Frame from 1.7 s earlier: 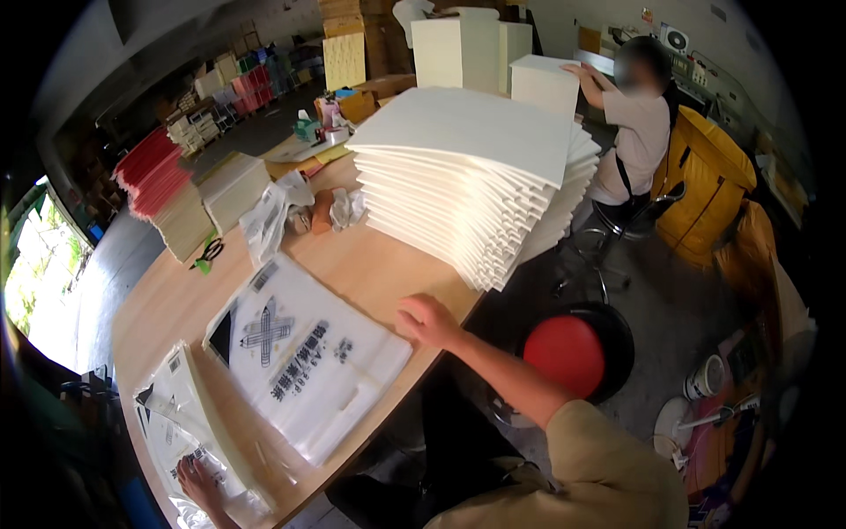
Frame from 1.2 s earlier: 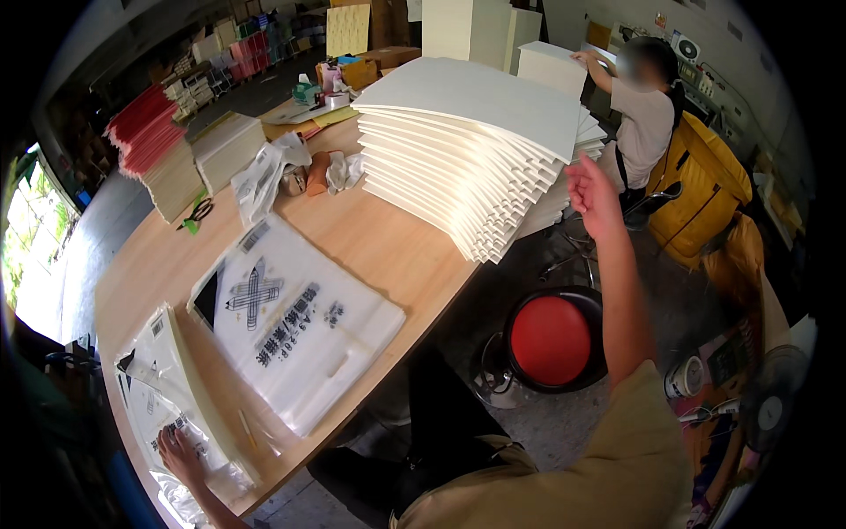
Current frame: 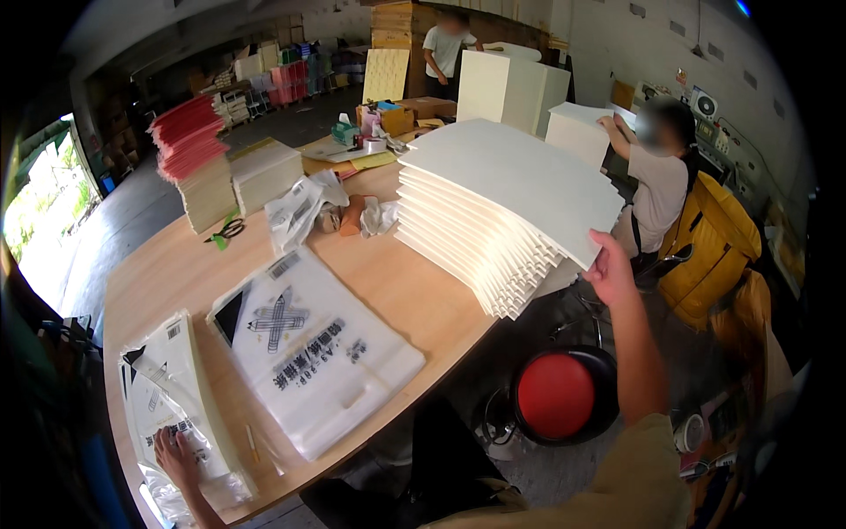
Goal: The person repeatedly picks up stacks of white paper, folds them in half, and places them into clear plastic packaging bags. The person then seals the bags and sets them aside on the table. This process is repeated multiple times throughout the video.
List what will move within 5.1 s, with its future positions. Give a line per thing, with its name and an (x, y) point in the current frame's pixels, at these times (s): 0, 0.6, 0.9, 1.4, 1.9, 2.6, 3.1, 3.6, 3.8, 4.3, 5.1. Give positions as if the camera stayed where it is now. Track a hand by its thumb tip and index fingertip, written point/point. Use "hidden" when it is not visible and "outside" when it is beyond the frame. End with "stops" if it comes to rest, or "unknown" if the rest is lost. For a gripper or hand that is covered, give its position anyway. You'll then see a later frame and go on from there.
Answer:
bundle of white paper sheets: (518, 172) (521, 171) (520, 169) (526, 174) (526, 174) (526, 174) (526, 174) (526, 174) (526, 174) (522, 180) (553, 183)
left hand: (177, 436)/(165, 430) (177, 436)/(165, 430) (177, 437)/(164, 430) (162, 423)/(149, 413) (379, 428)/(375, 428) (338, 379)/(338, 402) (396, 417)/(360, 375) (398, 424)/(376, 391) (394, 428)/(385, 403) (388, 425)/(379, 404) (409, 422)/(403, 405)
right hand: (595, 227)/(585, 234) (601, 210)/(592, 227) (606, 209)/(593, 229) (517, 326)/(518, 341) (387, 357)/(382, 355) (407, 280)/(399, 255) (471, 302)/(496, 189) (565, 255)/(597, 279) (607, 239)/(612, 275) (595, 230)/(574, 234) (626, 223)/(613, 206)

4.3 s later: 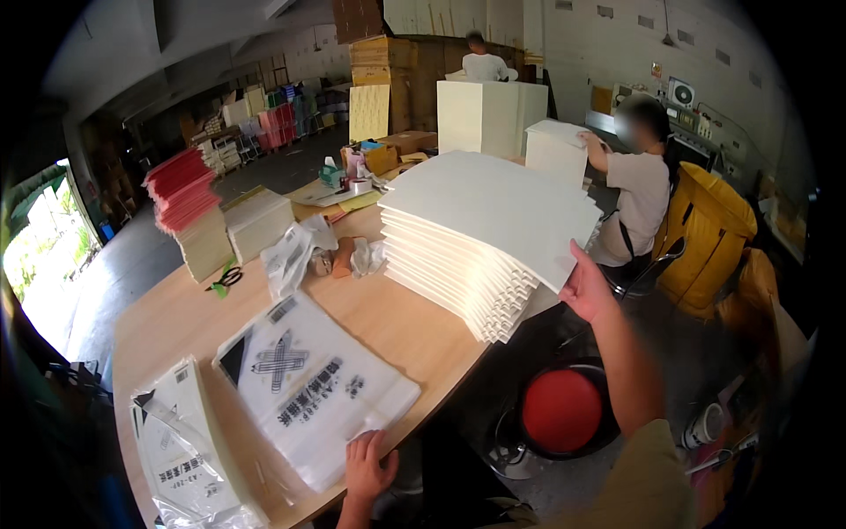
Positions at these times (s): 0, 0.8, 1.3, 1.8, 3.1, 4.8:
bundle of white paper sheets: (496, 202) (522, 202) (450, 358) (355, 391) (364, 432) (345, 440)
left hand: (393, 448)/(382, 429) (411, 443)/(403, 427) (318, 405)/(348, 384) (312, 439)/(303, 426) (330, 469)/(314, 450) (394, 457)/(365, 446)
right hand: (574, 240)/(554, 247) (599, 229)/(587, 214) (498, 412)/(480, 390) (443, 435)/(436, 435) (424, 405)/(414, 401) (421, 459)/(411, 433)

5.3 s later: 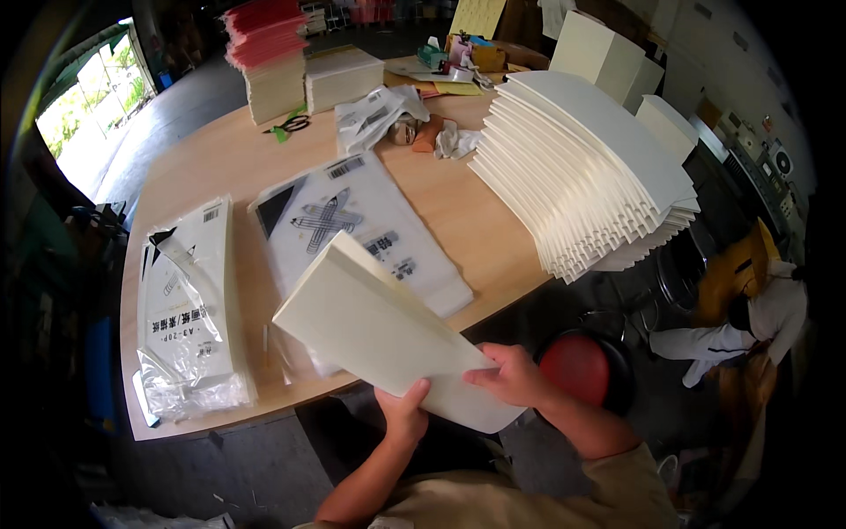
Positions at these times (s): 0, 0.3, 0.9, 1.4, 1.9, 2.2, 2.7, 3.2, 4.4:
bundle of white paper sheets: (390, 333) (504, 292) (534, 307) (518, 328) (502, 347) (493, 377) (417, 400) (410, 391) (500, 356)
clear printed plastic bag: (364, 231) (364, 231) (356, 265) (355, 269) (357, 270) (360, 269) (362, 268) (362, 268) (372, 264)
left hand: (424, 382)/(402, 352) (367, 355)/(350, 332) (371, 338)/(360, 344) (376, 336)/(358, 338) (394, 345)/(373, 335) (392, 338)/(374, 334) (390, 339)/(377, 330) (387, 313)/(373, 316) (398, 293)/(389, 290)
right hand: (464, 380)/(464, 361) (549, 338)/(545, 328) (566, 342)/(561, 332) (557, 362)/(553, 350) (549, 376)/(546, 366) (565, 392)/(563, 384) (442, 388)/(446, 381) (434, 379)/(439, 372) (557, 405)/(566, 398)

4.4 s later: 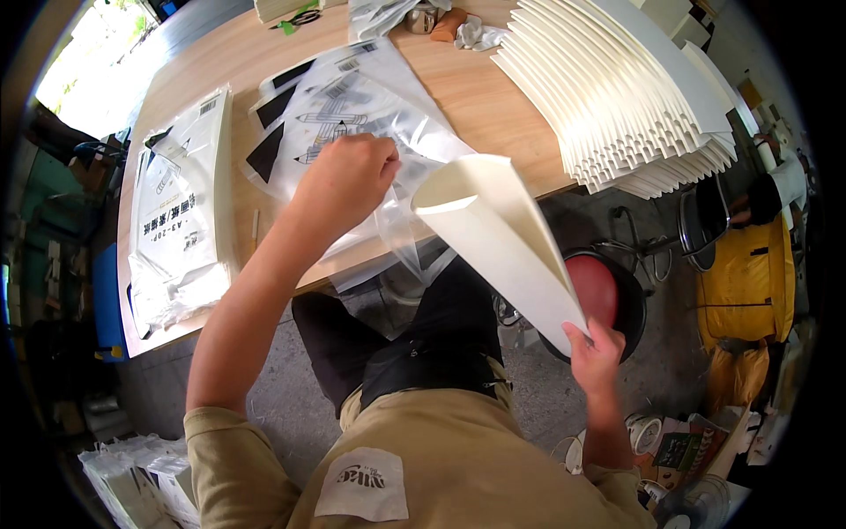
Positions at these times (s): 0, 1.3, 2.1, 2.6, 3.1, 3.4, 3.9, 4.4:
bundle of white paper sheets: (509, 254) (529, 250) (542, 267) (528, 207) (504, 210) (481, 236) (455, 200) (429, 173)
clear printed plastic bag: (370, 139) (411, 116) (406, 172) (508, 108) (476, 131) (465, 151) (414, 116) (414, 103)
left hand: (395, 162)/(385, 160) (468, 196)/(486, 185) (545, 213)/(546, 204) (519, 260)/(520, 188) (420, 209)/(421, 209) (411, 219)/(406, 216) (387, 219)/(389, 214) (359, 201)/(349, 172)
right hand: (567, 322)/(577, 316) (561, 303)/(565, 297) (556, 293)/(566, 284) (560, 267)/(556, 265) (520, 226)/(514, 229) (499, 235)/(489, 237) (465, 191)/(477, 197) (430, 157)/(448, 168)

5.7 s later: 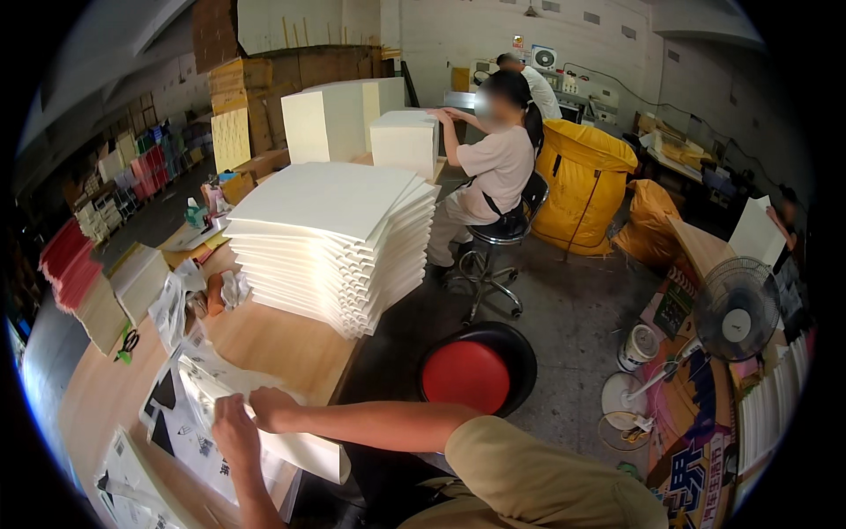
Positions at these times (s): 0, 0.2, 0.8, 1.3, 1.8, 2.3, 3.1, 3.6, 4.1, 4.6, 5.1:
bundle of white paper sheets: (264, 423) (252, 413) (253, 394) (258, 391) (266, 386) (254, 403) (251, 426) (253, 421) (258, 423) (255, 424) (247, 438)
clear printed plastic bag: (218, 384) (211, 385) (220, 390) (238, 381) (249, 386) (242, 404) (238, 421) (247, 418) (252, 420) (249, 423) (243, 437)
left hand: (238, 403)/(240, 398) (283, 432)/(286, 425) (293, 449)/(265, 434) (258, 461)/(247, 449) (281, 472)/(273, 452) (278, 485)/(274, 474) (280, 515)/(255, 488) (284, 518)/(259, 493) (284, 523)/(260, 498) (305, 517)/(290, 495) outside/(285, 510)
right hand: (256, 419)/(256, 407) (250, 414)/(250, 402) (257, 400)/(261, 386) (265, 378)/(272, 378) (264, 383)/(269, 369) (241, 396)/(247, 371) (257, 406)/(246, 387) (330, 486)/(343, 490) (313, 473)/(317, 487) (317, 473)/(323, 486) (320, 462)/(323, 466)

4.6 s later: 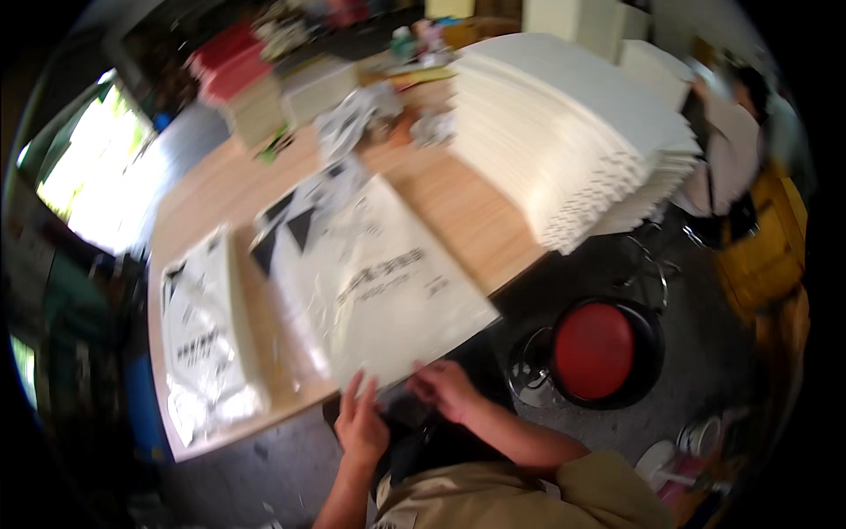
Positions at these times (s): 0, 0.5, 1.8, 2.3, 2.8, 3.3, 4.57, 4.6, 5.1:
bundle of white paper sheets: (383, 284) (364, 294) (371, 294) (363, 294) (369, 296) (359, 289) (347, 294) (348, 289) (354, 294)
clear printed plastic bag: (377, 280) (360, 291) (366, 289) (361, 294) (365, 293) (360, 300) (351, 305) (352, 302) (360, 307)
left hand: (371, 406)/(374, 379) (354, 417)/(356, 388) (388, 366)/(387, 362) (409, 367)/(410, 349) (421, 366)/(416, 352) (404, 368)/(402, 367) (328, 405)/(329, 400) (328, 403)/(328, 397) (326, 398)/(335, 400)
right hand: (415, 365)/(411, 382) (425, 356)/(424, 361) (400, 362)/(403, 374) (432, 362)/(431, 368) (435, 357)/(429, 363) (442, 366)/(434, 366) (451, 314)/(452, 322) stops

